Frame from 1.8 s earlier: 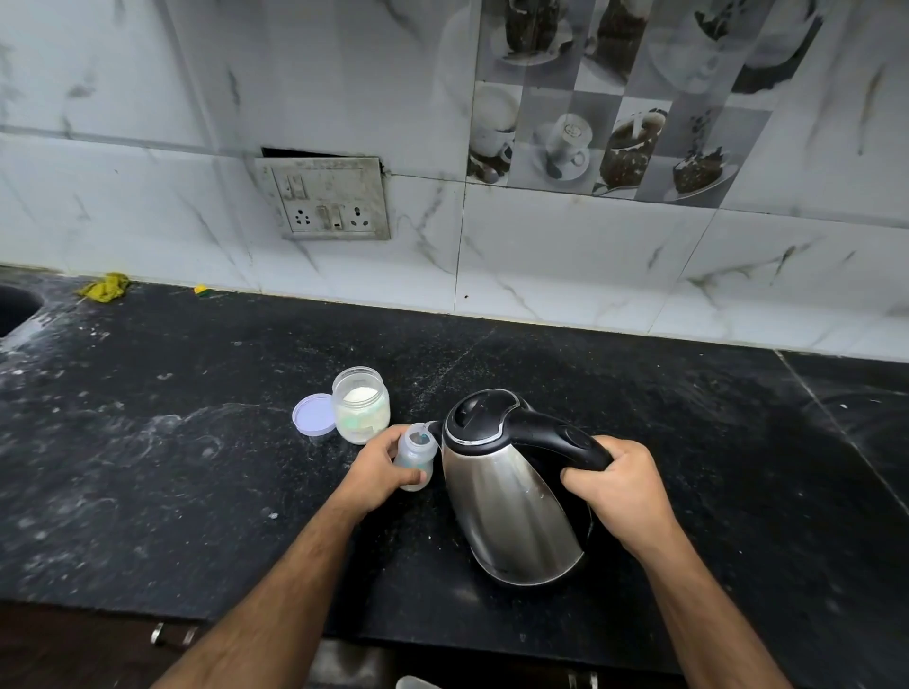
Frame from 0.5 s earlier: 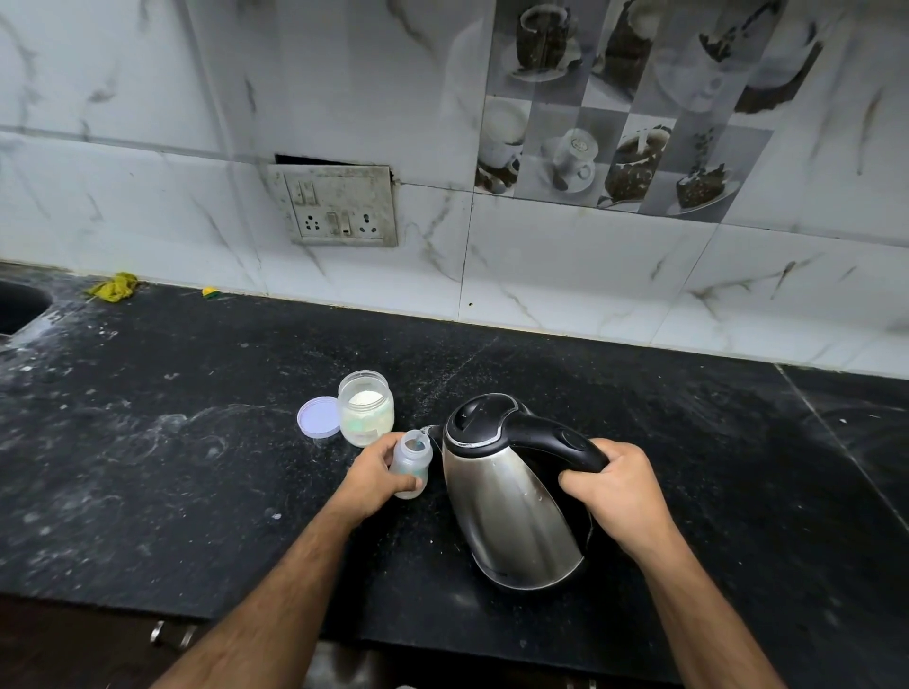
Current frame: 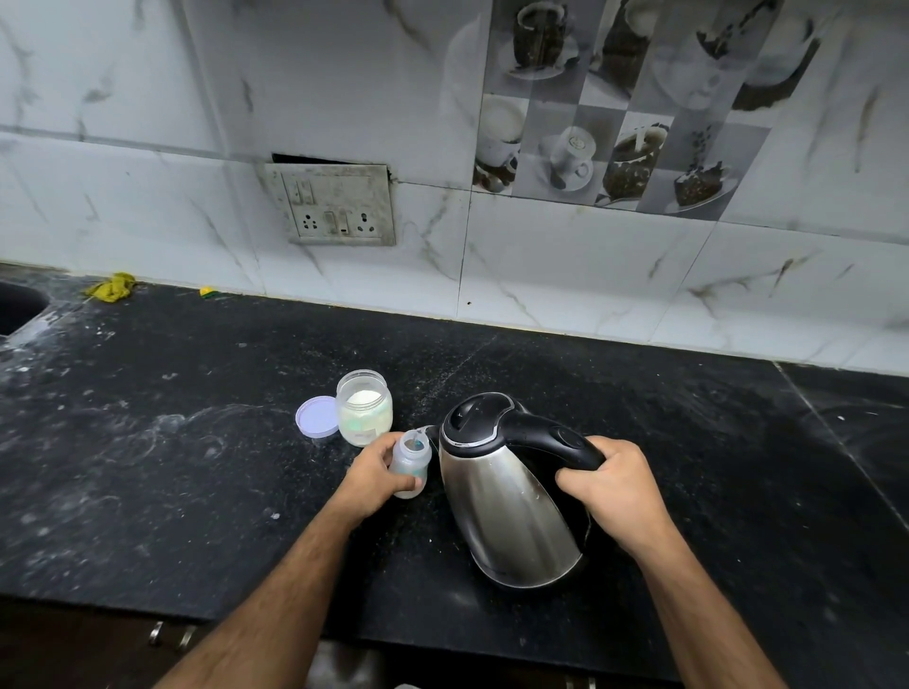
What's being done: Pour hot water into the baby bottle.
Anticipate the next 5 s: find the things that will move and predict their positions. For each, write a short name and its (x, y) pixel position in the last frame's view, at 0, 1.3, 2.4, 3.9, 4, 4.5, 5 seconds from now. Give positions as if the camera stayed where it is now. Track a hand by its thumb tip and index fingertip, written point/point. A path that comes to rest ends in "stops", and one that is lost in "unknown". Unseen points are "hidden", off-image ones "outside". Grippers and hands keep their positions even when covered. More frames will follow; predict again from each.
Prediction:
steel electric kettle: (511, 490) (510, 489) (519, 493) (480, 326) (477, 329) (477, 327) (483, 334)
clear baby bottle: (411, 466) (410, 469) (428, 464) (432, 449) stops
left hand: (414, 490)/(413, 444) (415, 493)/(415, 446) (434, 486)/(436, 437) (440, 472)/(437, 436) (443, 469)/(439, 435) (438, 474)/(434, 438) (437, 475)/(435, 438)
right hand: (565, 483)/(573, 478) (563, 481)/(571, 478) (578, 493)/(582, 488) (514, 323)/(517, 322) (509, 325)/(510, 324) (517, 331)/(521, 327) (529, 344)/(531, 339)

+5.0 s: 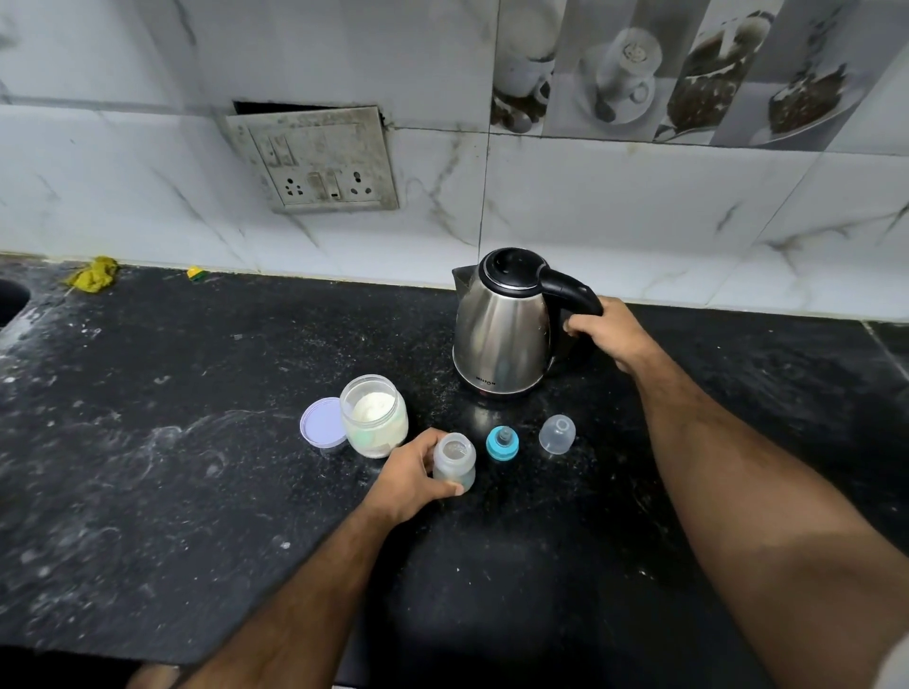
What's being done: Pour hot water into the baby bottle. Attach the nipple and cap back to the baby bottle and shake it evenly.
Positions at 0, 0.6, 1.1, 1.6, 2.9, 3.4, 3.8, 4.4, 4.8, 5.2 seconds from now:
clear baby bottle: (454, 465) (454, 462) (456, 465) (495, 509) stops
nipple with blue ring: (503, 442) (502, 441) (512, 446) (509, 483) (498, 488) stops
left hand: (462, 495)/(458, 450) (461, 495)/(457, 449) (461, 499)/(458, 452) (505, 540)/(506, 487) (501, 540)/(502, 497) (500, 540)/(499, 498) (501, 542)/(500, 496) (501, 541)/(496, 500) (501, 543)/(499, 494) (501, 542)/(499, 491)
right hand: (567, 331)/(569, 326) (504, 448)/(506, 421) (507, 460)/(509, 424) (508, 501)/(498, 457) (470, 506)/(518, 486) (475, 508)/(518, 493) (477, 507)/(522, 493) (470, 507)/(521, 485) (485, 510)/(507, 484) (493, 516)/(489, 483)

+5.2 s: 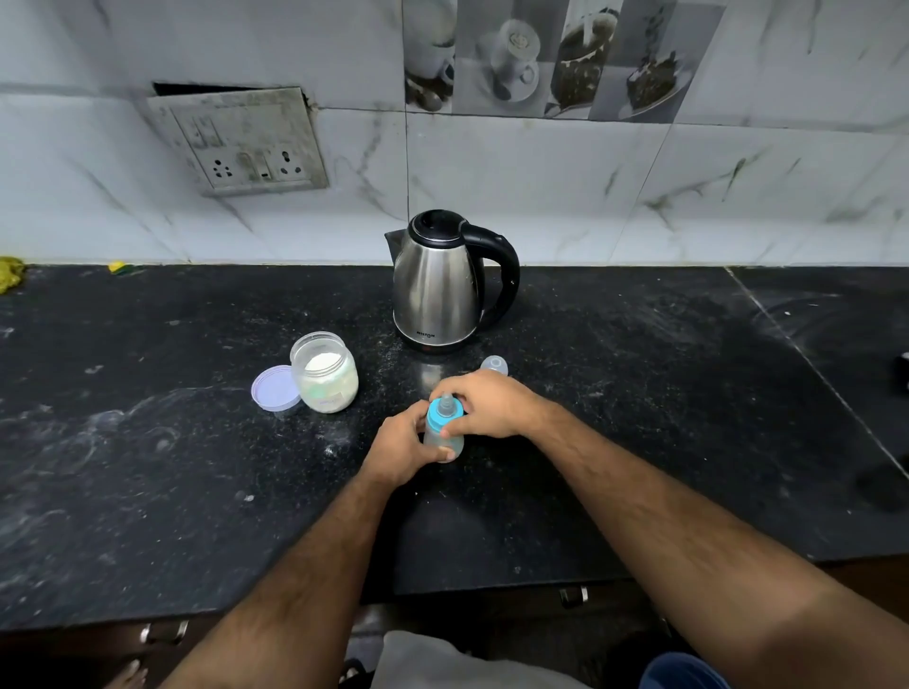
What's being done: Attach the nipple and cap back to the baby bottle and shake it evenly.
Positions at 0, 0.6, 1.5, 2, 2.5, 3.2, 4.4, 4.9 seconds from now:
clear bottle cap: (494, 368) (494, 368) (494, 368) (494, 368) (496, 373) (496, 369) (443, 401) (445, 404)
right hand: (441, 431)/(435, 408) (444, 437)/(434, 406) (435, 428)/(440, 405) (427, 421)/(444, 399) (497, 392)/(506, 371) (491, 380)/(501, 362) (446, 426)/(444, 388) (446, 423)/(445, 384)

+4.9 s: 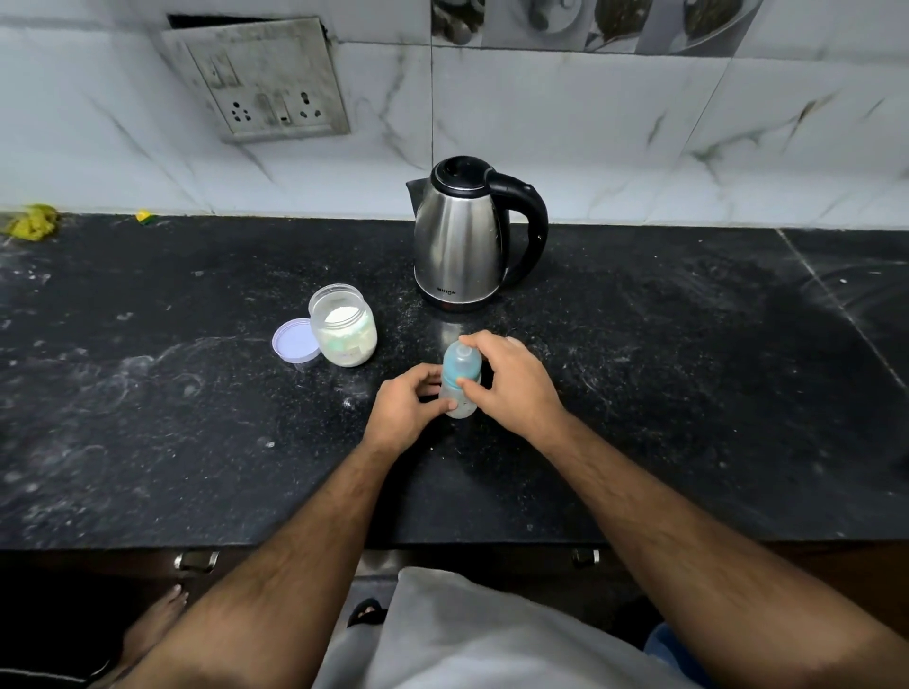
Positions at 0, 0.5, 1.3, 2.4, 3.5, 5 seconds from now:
clear baby bottle: (459, 396) (459, 395) (512, 419) (523, 401) (533, 400) (513, 429)
nipple with blue ring: (460, 372) (461, 370) (541, 376) (553, 348) (577, 352) (537, 373)
clear bottle cap: (462, 359) (462, 357) (551, 361) (563, 331) (592, 340) (547, 351)
left hand: (455, 408)/(450, 375) (431, 431)/(423, 403) (430, 449)/(408, 401) stops
right hand: (464, 380)/(463, 340) (456, 402)/(479, 341) (511, 403)/(556, 359) (538, 368)/(578, 316) (557, 373)/(589, 331) (522, 408)/(551, 338)

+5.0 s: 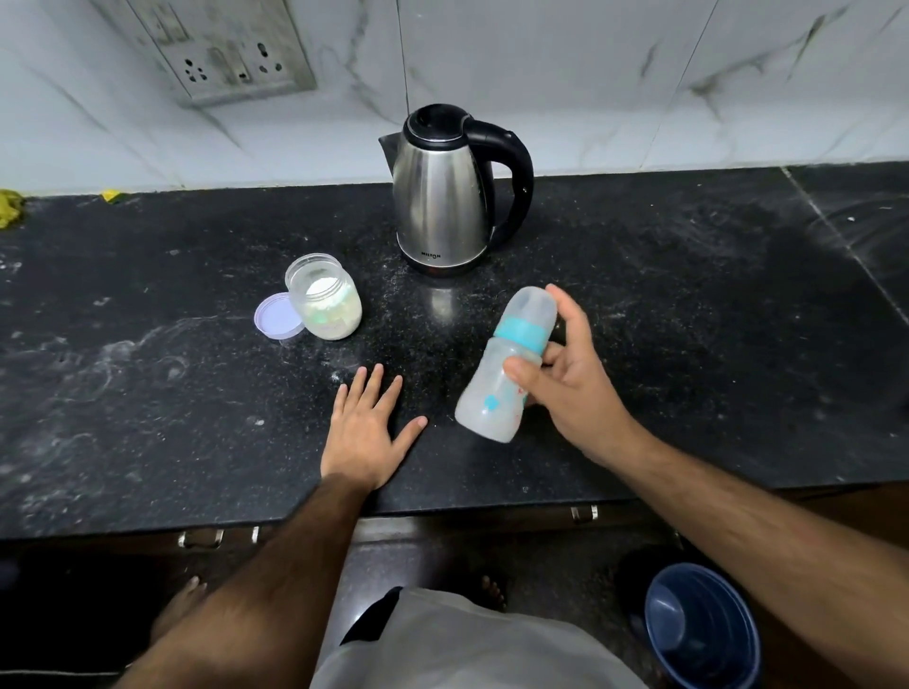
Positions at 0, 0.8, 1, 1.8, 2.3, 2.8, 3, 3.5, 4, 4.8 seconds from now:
clear baby bottle: (498, 393) (505, 386) (497, 416) (515, 382) (516, 377) (500, 407) (524, 367) (505, 405) (525, 375) (511, 407)
nipple with blue ring: (521, 334) (534, 329) (515, 351) (544, 323) (548, 317) (516, 341) (565, 313) (528, 341) (563, 320) (538, 346)
clear bottle cap: (530, 310) (544, 306) (522, 327) (554, 303) (559, 295) (523, 318) (579, 296) (536, 319) (579, 303) (548, 325)
right hand: (507, 371)/(536, 296) (512, 354)/(558, 289) (501, 380)/(534, 303) (527, 346)/(560, 287) (532, 340)/(567, 282) (503, 363)/(535, 298) (544, 334)/(580, 288) (518, 366)/(549, 299) (544, 342)/(582, 291) (526, 365)/(558, 309)

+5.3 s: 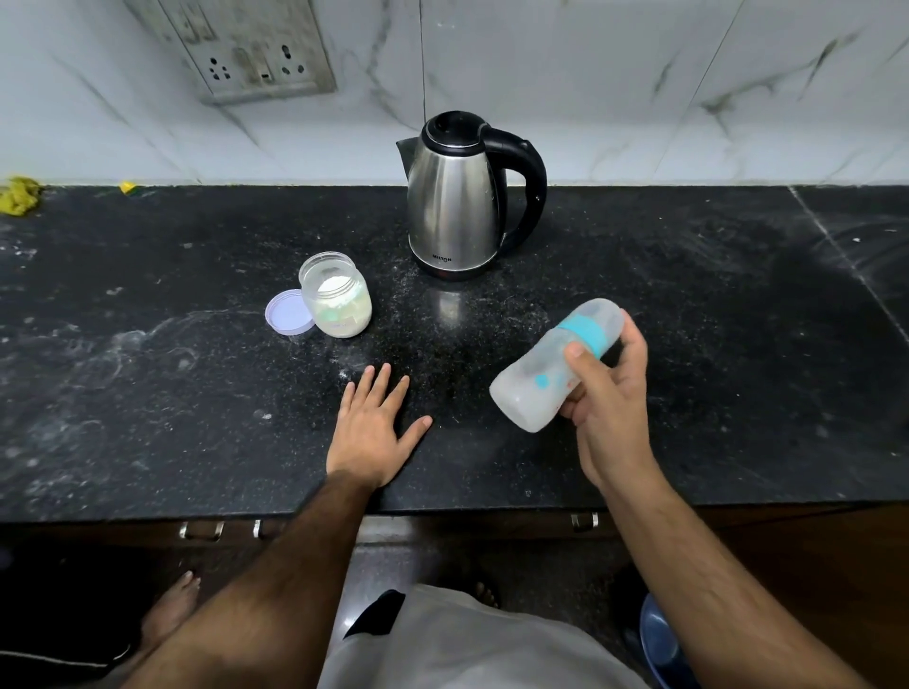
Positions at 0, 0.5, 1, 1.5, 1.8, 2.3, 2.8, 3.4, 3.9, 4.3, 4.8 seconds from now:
clear baby bottle: (540, 381) (516, 408) (543, 380) (527, 388) (531, 382) (517, 409) (543, 377) (531, 398) (534, 391) (526, 399) (524, 375)
nipple with blue ring: (582, 332) (544, 348) (576, 324) (562, 334) (569, 327) (544, 347) (584, 329) (563, 337) (570, 332) (558, 342) (550, 324)
clear bottle cap: (598, 318) (555, 328) (591, 306) (577, 316) (584, 310) (554, 326) (599, 314) (575, 317) (585, 311) (571, 318) (565, 298)
right hand: (567, 349)/(597, 310) (535, 369)/(566, 312) (563, 343)/(592, 298) (548, 356)/(576, 308) (548, 349)/(580, 303) (534, 369)/(561, 312) (567, 346)/(592, 306) (548, 361)/(583, 302) (557, 355)/(606, 290) (540, 371)/(586, 298) (532, 359)/(538, 319)

